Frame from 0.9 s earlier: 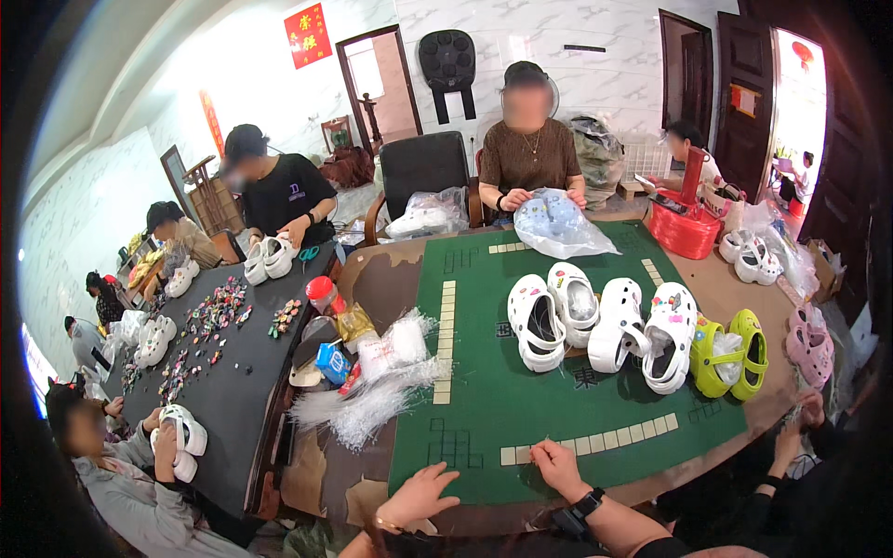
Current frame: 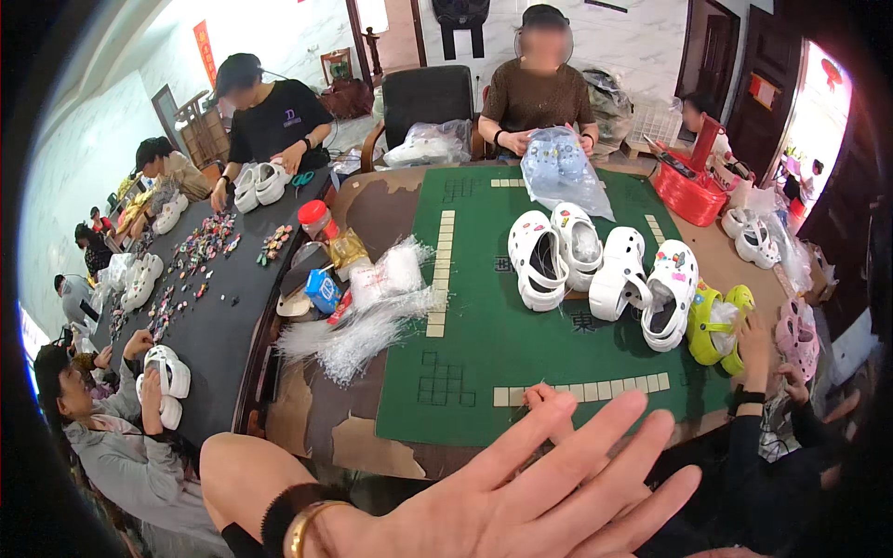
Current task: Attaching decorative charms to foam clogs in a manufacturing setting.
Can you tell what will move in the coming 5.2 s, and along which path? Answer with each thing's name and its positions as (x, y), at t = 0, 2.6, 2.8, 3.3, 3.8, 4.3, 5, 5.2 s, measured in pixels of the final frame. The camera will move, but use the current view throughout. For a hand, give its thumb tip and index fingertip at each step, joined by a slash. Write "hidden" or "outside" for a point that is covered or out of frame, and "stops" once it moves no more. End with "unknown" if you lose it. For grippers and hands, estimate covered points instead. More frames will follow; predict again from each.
left hand: (603, 475)/(691, 458) outside outside outside/(731, 526) (444, 395)/(446, 386) (382, 366)/(356, 340) (390, 336)/(360, 310) (389, 329)/(359, 305)

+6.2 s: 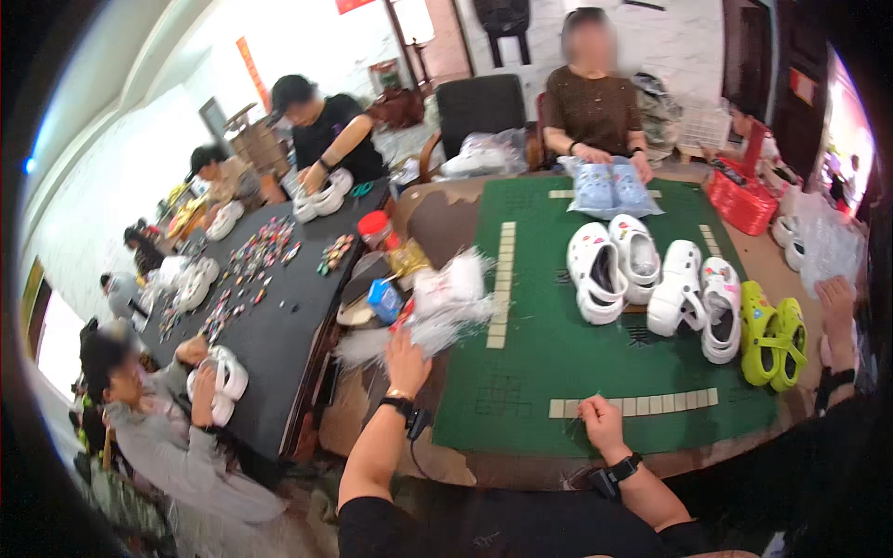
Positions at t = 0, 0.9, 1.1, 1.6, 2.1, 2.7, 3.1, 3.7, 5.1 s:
thin white plastic tie: (579, 412) (582, 412) (584, 444) (588, 436) (593, 427) hidden hidden hidden (608, 468)
left hand: (427, 360)/(418, 350) (448, 410)/(448, 397) (455, 474)/(456, 467) (432, 532)/(434, 530) (438, 542)/(436, 543) (443, 546)/(444, 544) (447, 522)/(446, 523) (446, 534)/(443, 536) (465, 327)/(464, 329)
right hand: (585, 404)/(583, 408) (591, 406)/(584, 412) (594, 438)/(585, 445) (610, 534)/(605, 540) (596, 433)/(595, 434) (594, 493)/(594, 493) (626, 537)/(626, 539) (655, 536)/(652, 534) (614, 472)/(612, 468)

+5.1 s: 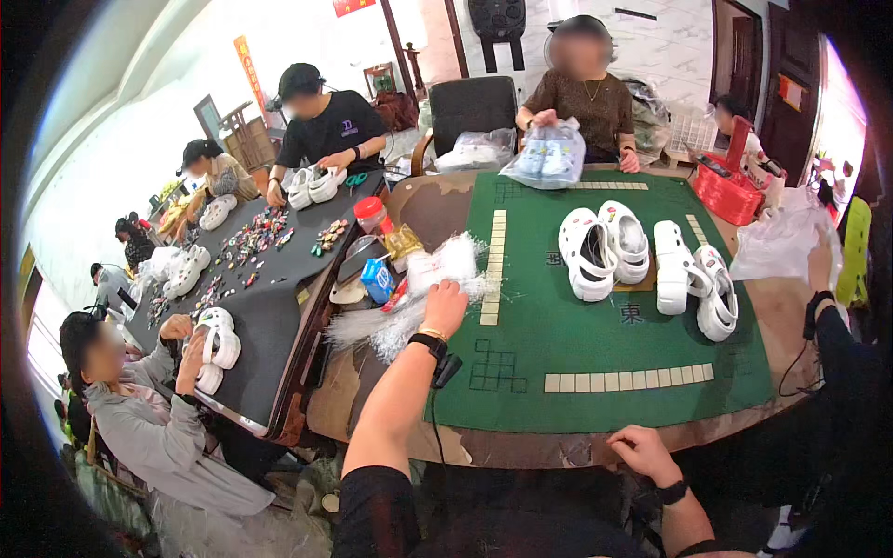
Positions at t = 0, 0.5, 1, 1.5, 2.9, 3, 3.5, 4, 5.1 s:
thin white plastic tie: (608, 444) (608, 432) (602, 417) (600, 417) (605, 416) (601, 413) (601, 416) hidden (576, 378)
left hand: (458, 305)/(456, 306) (462, 292)/(461, 291) (462, 312)/(461, 308) (461, 309)/(459, 307) (420, 322)/(418, 323) (416, 321)/(412, 320) (408, 298)/(408, 298) (489, 352)/(486, 350) (539, 399)/(537, 394)
right hand: (614, 448)/(612, 444) (614, 430)/(611, 430) (605, 419)/(604, 417) (603, 417)/(602, 414) (611, 416)/(609, 414) (608, 414)/(605, 412) (607, 417)/(604, 415) (622, 334)/(646, 272) (578, 379)/(569, 380)

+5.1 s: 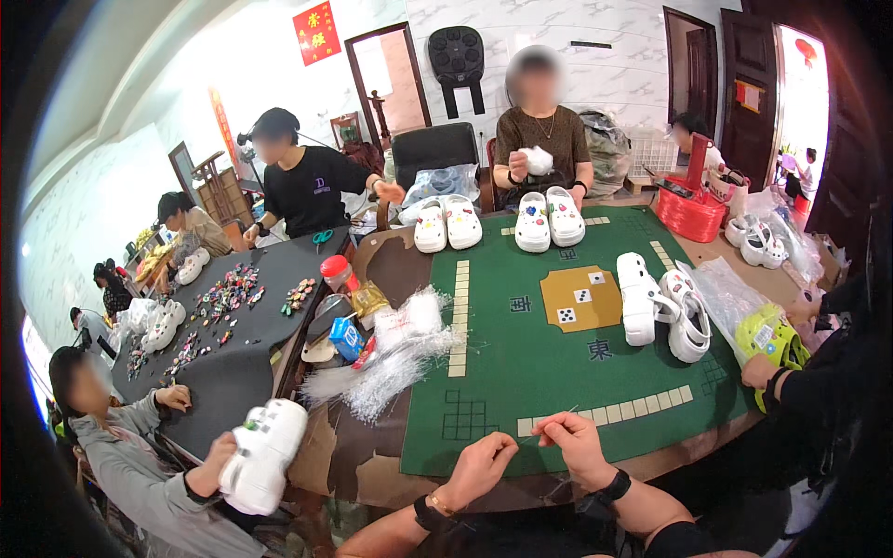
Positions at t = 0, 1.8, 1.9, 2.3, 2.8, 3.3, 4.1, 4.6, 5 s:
pair of white foam clogs with charms: (264, 455) (439, 414) (453, 415) (516, 417) (508, 418) (510, 407) (509, 411) (518, 406) (512, 411)
thin white plastic tie: (547, 424) (588, 422) (584, 424) (573, 439) (558, 430) (560, 440) (565, 434) (580, 439) (533, 460)
left hand: (513, 447)/(510, 442) (407, 445)/(392, 442) (427, 444)/(412, 441) (494, 437)/(477, 425) (484, 467)/(484, 460) (513, 460)/(518, 445) (481, 436)/(482, 426) (539, 441)/(541, 420) (471, 429)/(473, 421)
right hand: (549, 424)/(540, 426) (597, 414)/(591, 418) (593, 416)/(588, 420) (588, 426)/(581, 433) (564, 426)/(558, 432) (568, 437)/(562, 437) (573, 439)/(570, 434) (585, 446)/(585, 440) (541, 461)/(543, 459)

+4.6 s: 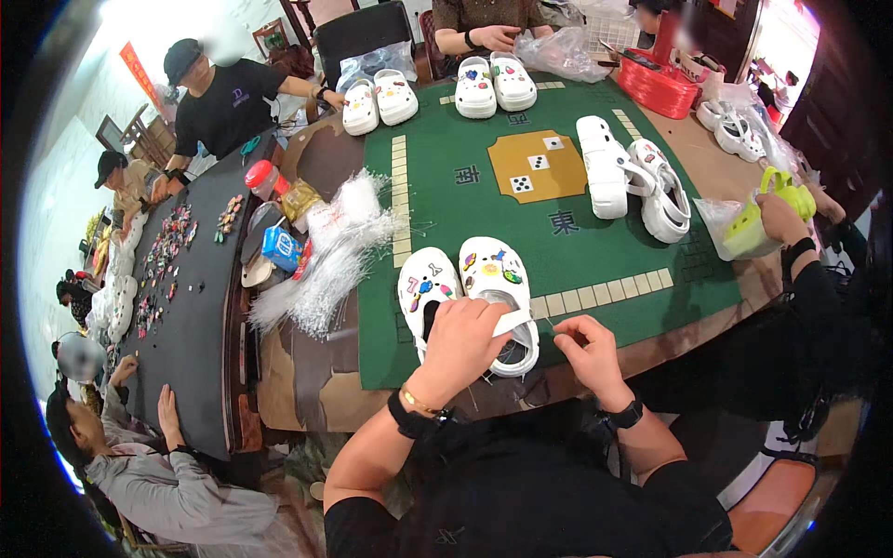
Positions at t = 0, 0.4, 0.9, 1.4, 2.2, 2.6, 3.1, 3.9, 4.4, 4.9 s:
thin white plastic tie: (553, 331) (501, 359) (472, 348) (508, 335) (507, 315) (487, 305) (477, 305) (474, 321) stops
left hand: (505, 336)/(504, 311) (424, 330)/(426, 320) (443, 340)/(441, 337) (447, 323)/(443, 318) (489, 321)/(487, 319) (477, 312)/(475, 309) (474, 313)/(474, 307) (465, 323)/(466, 288) stops
right hand: (559, 338)/(558, 331) (511, 359)/(513, 358) (478, 347)/(479, 345) (513, 339)/(519, 337) (511, 324)/(518, 321) (505, 305)/(504, 295) (485, 307)/(485, 302) (481, 318)/(482, 314) (482, 322)/(486, 315) (483, 325)/(485, 318)

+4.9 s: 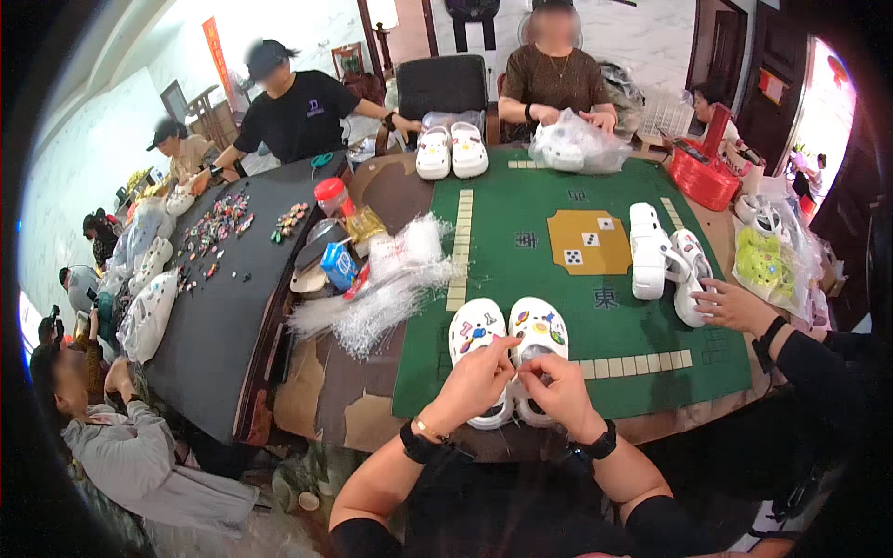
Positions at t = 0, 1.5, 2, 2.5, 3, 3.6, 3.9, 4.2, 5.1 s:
pair of white foam clogs with charms: (509, 357) (508, 357) (506, 361) (506, 360) (577, 304) (635, 258) stops
thin white plastic tie: hidden hidden hidden hidden hidden hidden (381, 326) (374, 325) (526, 388)
left hand: (510, 370)/(515, 344) (514, 382)/(512, 379) (485, 374)/(484, 360) (401, 353)/(395, 340) (397, 351)/(389, 339) (396, 339)/(393, 340) (392, 338)/(390, 340) (383, 335)/(382, 337) (474, 373)/(470, 368)
right hand: (522, 376)/(525, 370) (523, 380)/(526, 376) (518, 399)/(518, 378) (516, 412)/(512, 401) (633, 286)/(623, 278) (647, 310)/(645, 279) (631, 332)/(629, 308) (607, 359)/(603, 343) (537, 390)/(537, 389)

